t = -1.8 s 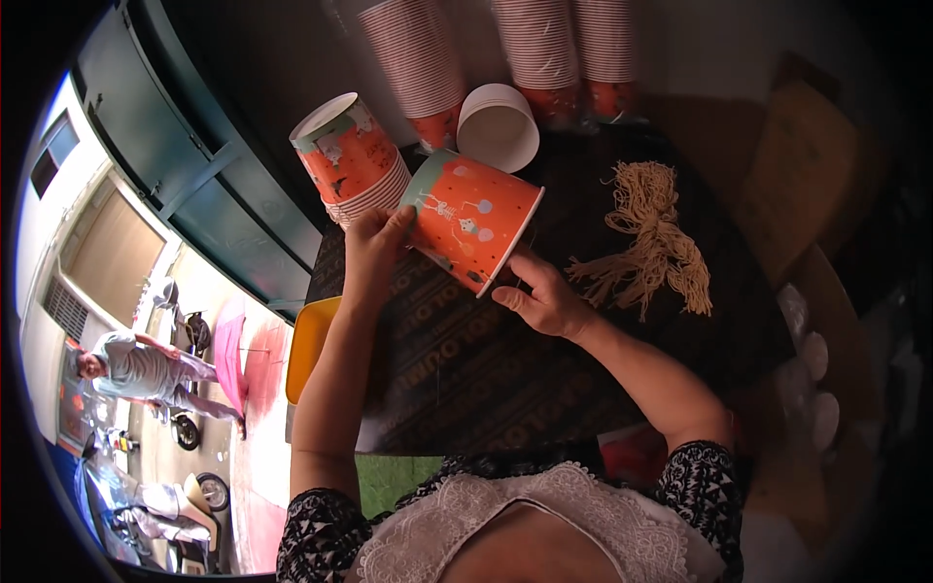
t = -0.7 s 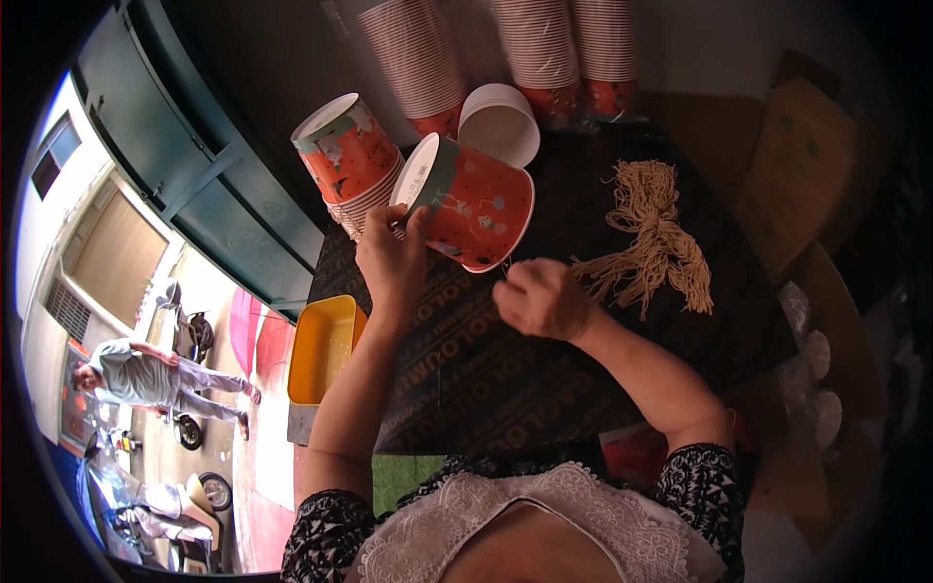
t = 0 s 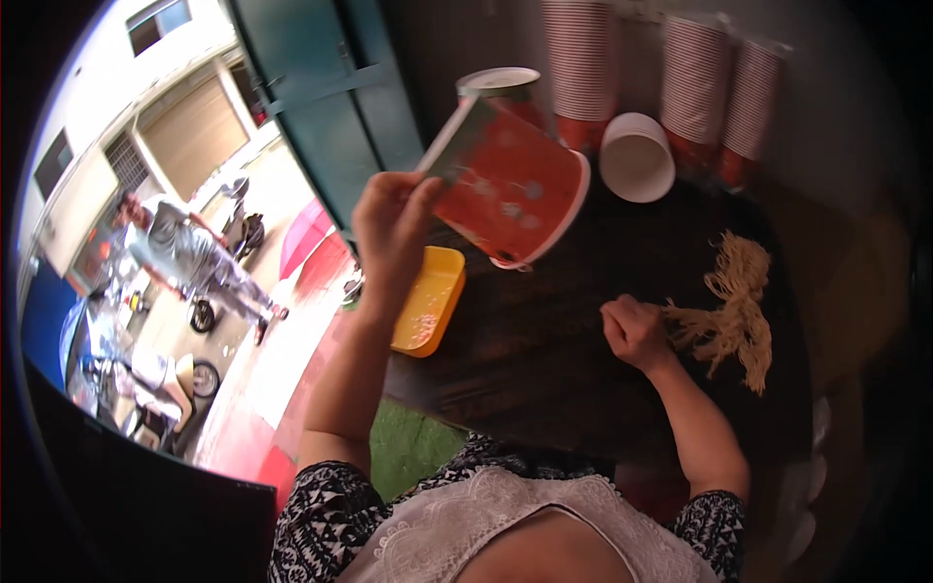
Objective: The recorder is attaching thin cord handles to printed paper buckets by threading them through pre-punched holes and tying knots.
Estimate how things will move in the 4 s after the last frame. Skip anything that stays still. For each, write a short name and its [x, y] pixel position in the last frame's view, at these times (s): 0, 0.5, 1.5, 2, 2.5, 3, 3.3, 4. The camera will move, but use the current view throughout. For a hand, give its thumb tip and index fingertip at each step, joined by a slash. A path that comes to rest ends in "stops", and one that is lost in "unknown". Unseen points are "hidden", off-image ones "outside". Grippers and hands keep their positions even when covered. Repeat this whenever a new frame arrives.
orange printed paper bucket: [506, 182] [506, 205] [403, 92] [460, 65] [497, 71] [501, 85] [500, 93] [503, 101]
left hand: [435, 182]/[425, 181] [455, 199]/[442, 200] [361, 75]/[345, 87] [418, 41]/[402, 50] [465, 42]/[442, 40] [471, 62]/[456, 53] [471, 72]/[457, 64] [474, 80]/[462, 70]

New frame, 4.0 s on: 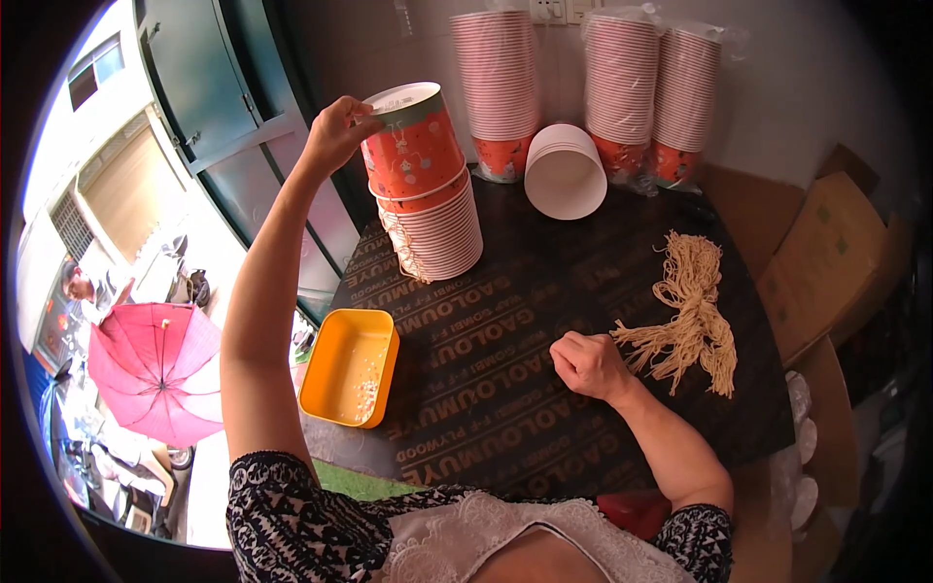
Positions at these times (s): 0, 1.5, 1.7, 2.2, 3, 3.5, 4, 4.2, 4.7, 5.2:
orange printed paper bucket: [411, 143] [416, 155] [411, 162] [389, 166] [402, 150] stops
orange printed paper bucket: [566, 181] [566, 181] [566, 181] [566, 181] [566, 181] [566, 181] [568, 185] [565, 190] [568, 203] [505, 259]
left hand: [380, 121]/[367, 110] [398, 131]/[367, 129] [400, 128]/[366, 125] [416, 100]/[398, 87] [504, 143]/[497, 137] [539, 157]/[537, 146] [540, 152]/[541, 149] [537, 158]/[538, 153] [542, 165]/[531, 161] [495, 206]/[481, 199]
right hand: [558, 350]/[566, 356] [551, 353]/[559, 359] [549, 351]/[556, 354] [545, 354]/[554, 357] [528, 374]/[539, 376] [521, 387]/[530, 385] [521, 384]/[532, 382] [521, 380]/[532, 379] [526, 374]/[535, 375] [534, 375]/[549, 377]

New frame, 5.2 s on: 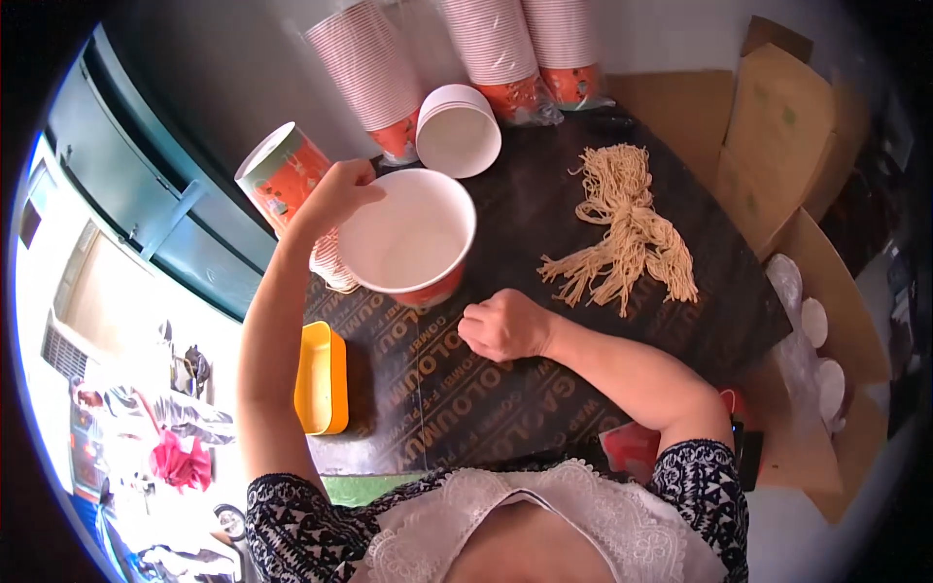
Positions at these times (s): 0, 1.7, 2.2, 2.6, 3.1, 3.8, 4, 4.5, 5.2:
orange printed paper bucket: [408, 236] [421, 280] [421, 280] [421, 280] [421, 280] [421, 280] [421, 280] [421, 280] [418, 308]
thin beige cord: hidden hidden [497, 300] [505, 285] [552, 340] [565, 339] [561, 345] [553, 364] [586, 328]
left hand: [380, 192]/[368, 190] [391, 347]/[392, 329] [419, 351]/[414, 320] [489, 307]/[477, 289] [516, 396]/[500, 397] [477, 424]/[463, 424] [461, 431]/[445, 433] [424, 354]/[408, 335] [413, 367]/[414, 362]
right hand: [470, 338]/[484, 336] [598, 274]/[601, 276] [520, 291]/[526, 291] [522, 283]/[524, 277] [626, 254]/[610, 211] [475, 410]/[473, 397] [471, 422]/[473, 414] [468, 459]/[474, 458] [505, 338]/[518, 353]

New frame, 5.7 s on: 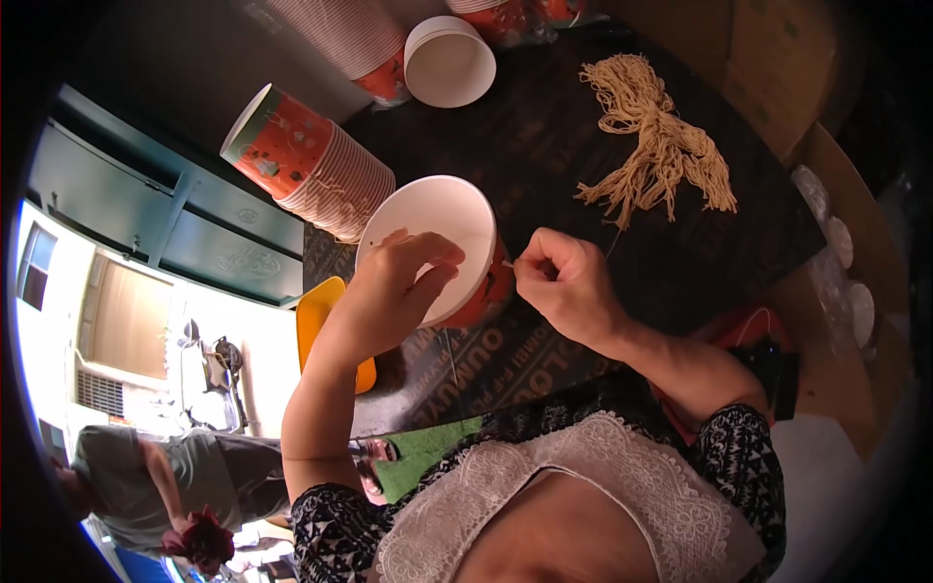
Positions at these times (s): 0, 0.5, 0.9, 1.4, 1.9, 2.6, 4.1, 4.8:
orange printed paper bucket: [433, 248] [433, 248] [434, 247] [433, 247] [434, 249] [427, 227] [431, 199] [432, 196]
thin beige cord: [609, 248] [609, 248] [607, 251] [605, 256] [577, 300] [565, 264] [491, 210] [479, 270]
left hand: [443, 268]/[451, 260] [464, 274]/[479, 251] [473, 271]/[487, 248] [476, 267]/[487, 253] [479, 270]/[475, 266] [475, 235]/[470, 235] [486, 216]/[488, 215] [477, 211]/[479, 213]
right hand: [521, 268]/[538, 279] [513, 267]/[525, 275] [511, 266]/[523, 272] [503, 262]/[512, 268] [484, 228]/[514, 260] [480, 213]/[494, 217] [495, 202]/[502, 205] [473, 255]/[486, 251]

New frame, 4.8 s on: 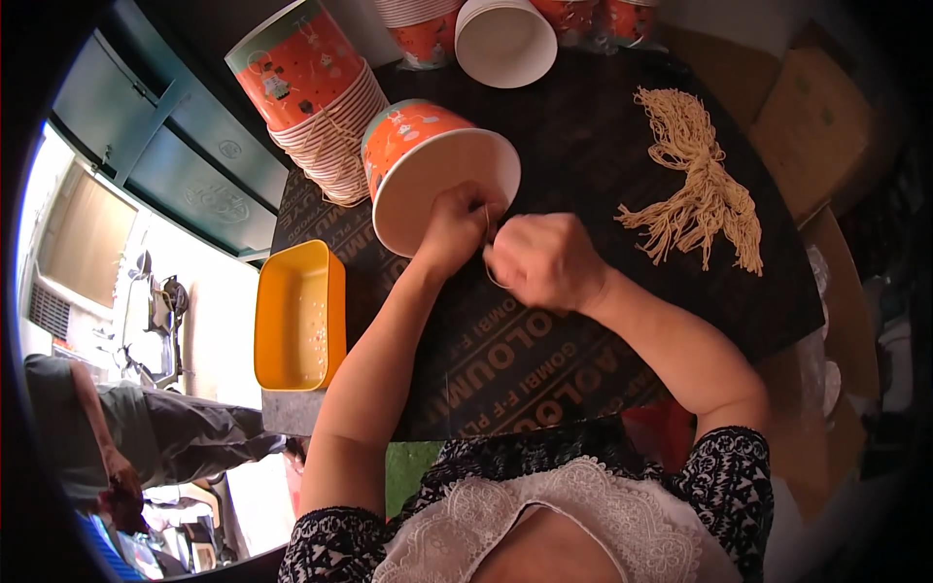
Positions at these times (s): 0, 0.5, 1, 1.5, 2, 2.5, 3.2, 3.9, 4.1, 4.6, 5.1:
thin beige cord: [491, 274] [508, 284] [510, 281] [508, 280] [514, 286] [514, 284] [518, 279] [509, 282] [512, 274] stops
left hand: [500, 208]/[500, 210] [499, 216]/[498, 215] [501, 209]/[498, 212] [500, 215]/[498, 211] [502, 221]/[508, 211] [496, 216]/[493, 203] [500, 210]/[491, 207] [478, 205]/[476, 203] [479, 209]/[477, 209] [503, 212]/[500, 216] [502, 220]/[503, 214]
right hand: [497, 258]/[514, 257] [520, 208]/[509, 193] [515, 210]/[522, 210] [524, 200]/[526, 196] [519, 195]/[517, 194] [519, 198]/[513, 189] [522, 209]/[513, 198] [530, 219]/[520, 213] [538, 218]/[523, 211] [531, 217]/[519, 211] [522, 216]/[520, 214]

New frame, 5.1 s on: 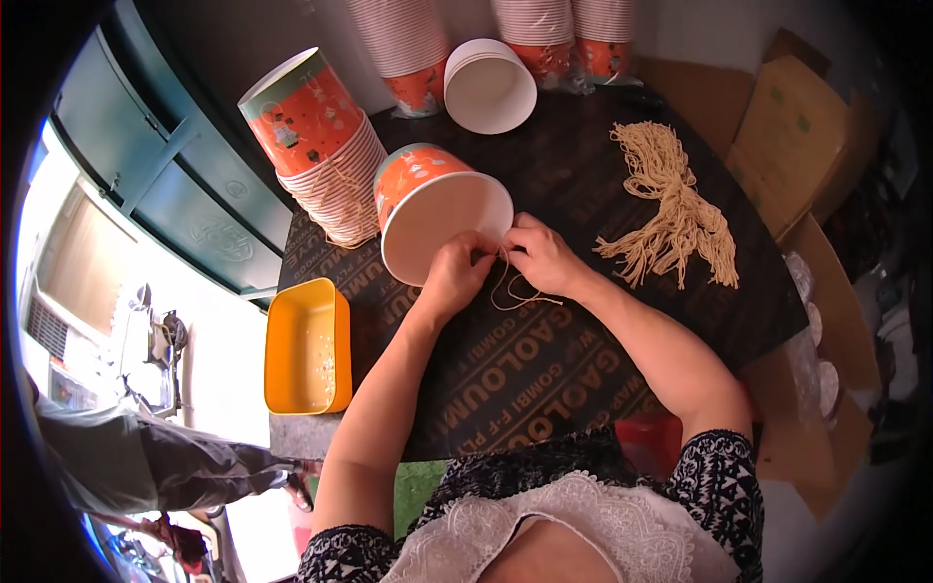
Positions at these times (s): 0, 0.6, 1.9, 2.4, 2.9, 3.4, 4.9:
thin beige cord: [507, 305] [511, 303] [536, 230] [564, 216] stops
left hand: [491, 258]/[491, 252] [494, 252]/[492, 248] [482, 240]/[481, 249] [494, 237]/[494, 247] [485, 232]/[493, 240] [475, 243]/[483, 242] [489, 250]/[489, 253]
right hand: [509, 253]/[507, 251] [514, 224]/[515, 229] [554, 193]/[559, 183] [505, 243]/[504, 226] [499, 243]/[502, 238] stops

